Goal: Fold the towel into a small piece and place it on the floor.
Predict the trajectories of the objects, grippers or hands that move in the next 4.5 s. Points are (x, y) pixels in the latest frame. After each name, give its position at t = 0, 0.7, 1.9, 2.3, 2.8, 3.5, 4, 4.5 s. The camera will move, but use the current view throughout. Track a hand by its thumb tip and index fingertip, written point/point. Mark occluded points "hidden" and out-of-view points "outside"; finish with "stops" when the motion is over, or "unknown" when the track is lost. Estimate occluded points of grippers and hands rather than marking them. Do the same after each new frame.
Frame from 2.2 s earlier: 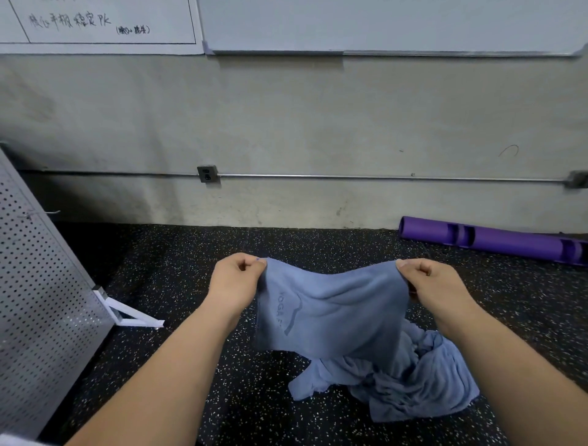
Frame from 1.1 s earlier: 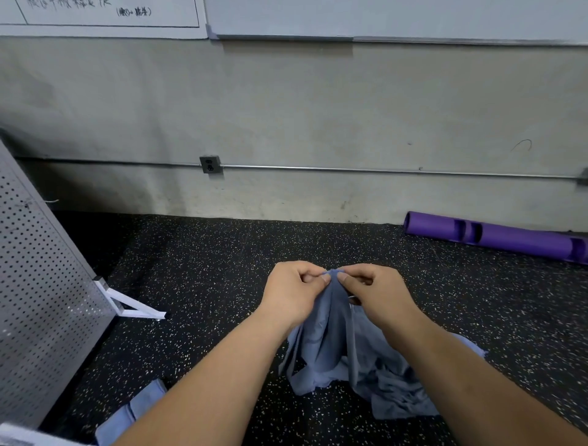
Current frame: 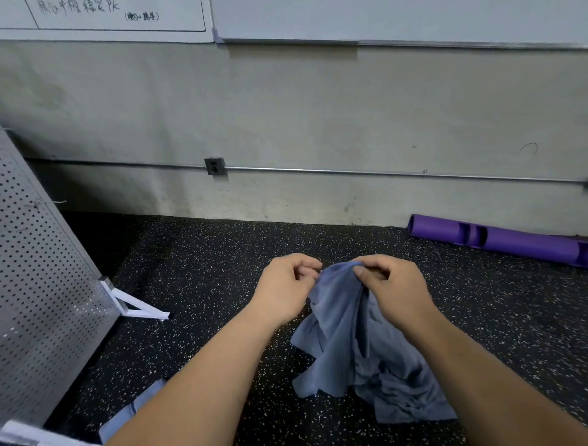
blue towel: (336, 317) (357, 315) (342, 304) (344, 304) (345, 302) (329, 298) (356, 330) (324, 347)
left hand: (303, 278)/(320, 268) (319, 298)/(319, 289) (300, 268)/(300, 269) (300, 266)/(300, 269) (300, 268)/(301, 270) (286, 255)/(292, 245) (336, 298)/(336, 269) (340, 298)/(336, 294)
right hand: (358, 270)/(352, 266) (386, 262)/(378, 254) (386, 267)/(380, 264) (390, 262)/(385, 258) (387, 264)/(383, 265) (380, 266)/(377, 259) (346, 295)/(349, 283) (349, 316)/(347, 291)

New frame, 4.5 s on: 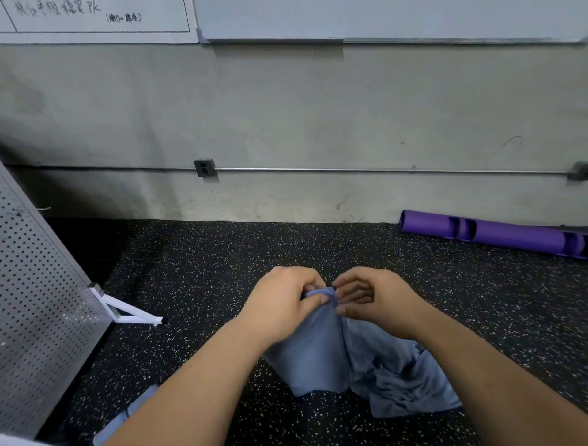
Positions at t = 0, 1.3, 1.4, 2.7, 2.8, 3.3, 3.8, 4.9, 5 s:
blue towel: (314, 345) (327, 279) (328, 273) (327, 320) (325, 324) (321, 324) (326, 316) (332, 317) (333, 315)
left hand: (329, 295)/(325, 292) (245, 244)/(250, 247) (245, 247)/(251, 245) (329, 267)/(330, 285) (332, 277)/(336, 283) (330, 282)/(330, 282) (325, 272)/(328, 273) (335, 288)/(335, 281) (332, 283)/(331, 278)
right hand: (339, 313)/(336, 288) (386, 257)/(387, 253) (387, 253)/(390, 254) (355, 280)/(352, 274) (351, 283)/(348, 276) (351, 281)/(354, 273) (354, 276)/(357, 271) (350, 284)/(347, 265) (355, 281)/(352, 273)

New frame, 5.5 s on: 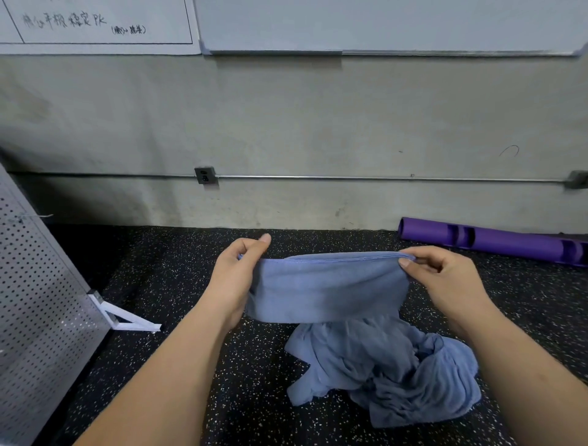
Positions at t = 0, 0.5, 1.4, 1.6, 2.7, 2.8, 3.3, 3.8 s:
blue towel: (328, 288) (340, 288) (329, 302) (317, 292) (322, 296) (322, 292) (326, 288) (329, 282)
left hand: (272, 238)/(262, 254) (271, 277)/(273, 268) (248, 272)/(254, 269) (246, 269)/(248, 267) (240, 254)/(245, 263) (239, 256)/(245, 271) (242, 242)/(242, 247) (253, 265)/(260, 253)
right hand: (402, 262)/(402, 254) (415, 273)/(415, 264) (402, 274)/(403, 272) (400, 276)/(400, 274) (381, 270)/(374, 279) (388, 265)/(379, 271) (397, 246)/(397, 251) (403, 260)/(389, 254)

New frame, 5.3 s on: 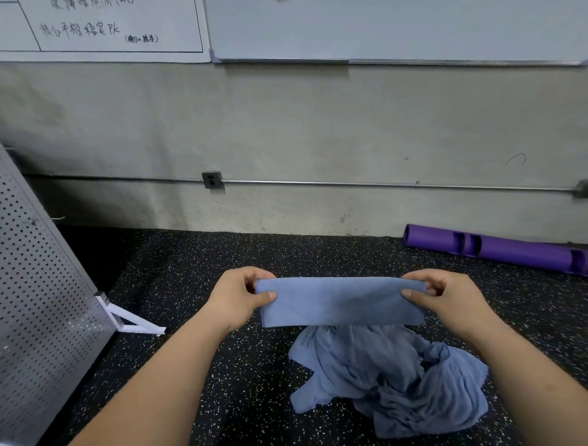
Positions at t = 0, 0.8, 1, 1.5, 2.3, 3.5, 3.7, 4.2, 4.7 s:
blue towel: (341, 301) (338, 288) (336, 295) (335, 302) (335, 293) (337, 295) (337, 296) (332, 297) (326, 278)
left hand: (272, 296)/(274, 281) (259, 256)/(260, 277) (258, 258)/(252, 287) (278, 268)/(273, 286) (268, 260)/(261, 283) (293, 290)/(298, 267) (304, 288)/(306, 259) (321, 303)/(315, 273) (306, 287)/(307, 266)
right hand: (403, 295)/(402, 280) (408, 267)/(399, 274) (404, 272)/(398, 289) (401, 269)/(403, 291) (404, 272)/(391, 270) (377, 296)/(373, 269) (366, 292)/(357, 263) (341, 297)/(344, 263) (364, 265)/(367, 256)

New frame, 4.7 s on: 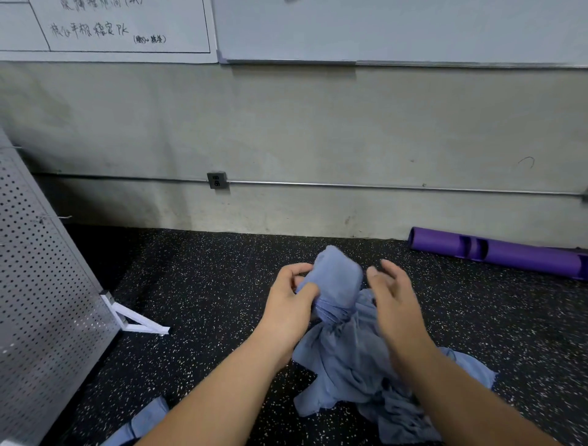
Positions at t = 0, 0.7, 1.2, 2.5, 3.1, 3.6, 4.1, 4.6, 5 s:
blue towel: (334, 281) (336, 313) (295, 329) (178, 410) (178, 400) (180, 402) (182, 396) stops
left hand: (313, 290)/(314, 270) (319, 270)/(317, 290) (280, 284)/(276, 301) (169, 423)/(147, 413) (176, 429)/(159, 405) (179, 437)/(172, 408) (216, 412)/(201, 388) (292, 398)/(279, 370) (324, 399)/(313, 371)
right hand: (373, 269)/(376, 260) (345, 279)/(341, 273) (304, 288)/(304, 302) (186, 414)/(174, 387) (193, 405)/(176, 384) (189, 409)/(182, 382) (224, 388)/(221, 364) (317, 392)/(313, 364) (361, 392)/(359, 362)

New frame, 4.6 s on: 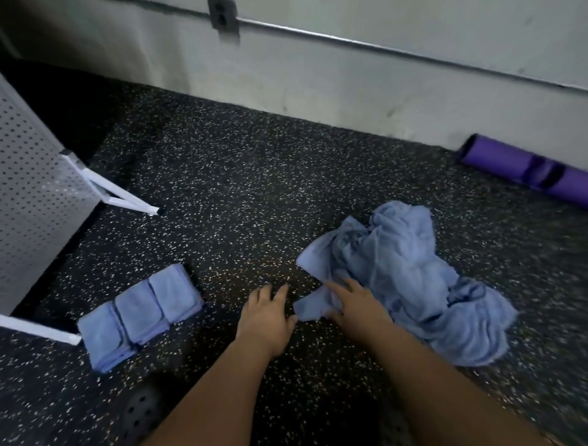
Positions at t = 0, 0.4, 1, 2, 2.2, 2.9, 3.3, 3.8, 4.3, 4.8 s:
blue towel: (390, 262) (390, 262) (390, 261) (498, 319) (520, 388) (399, 386) (383, 295) (415, 327) (396, 305) (395, 310)
left hand: (296, 311)/(284, 279) (331, 316)/(323, 284) (334, 313)/(328, 283) (455, 264)/(466, 198) (481, 282)/(502, 194) (438, 216)/(411, 231) (345, 166)/(315, 189) (417, 245)/(418, 200) (358, 174)/(368, 176) (382, 193)/(388, 199)
right hand: (326, 309)/(325, 279) (374, 314)/(377, 283) (400, 295)/(396, 289) (528, 227)/(527, 220) (529, 244)/(544, 231) (385, 305)/(422, 301) (455, 198)/(457, 226) (432, 165)/(434, 224) (418, 201)/(413, 178) (417, 191)/(409, 191)

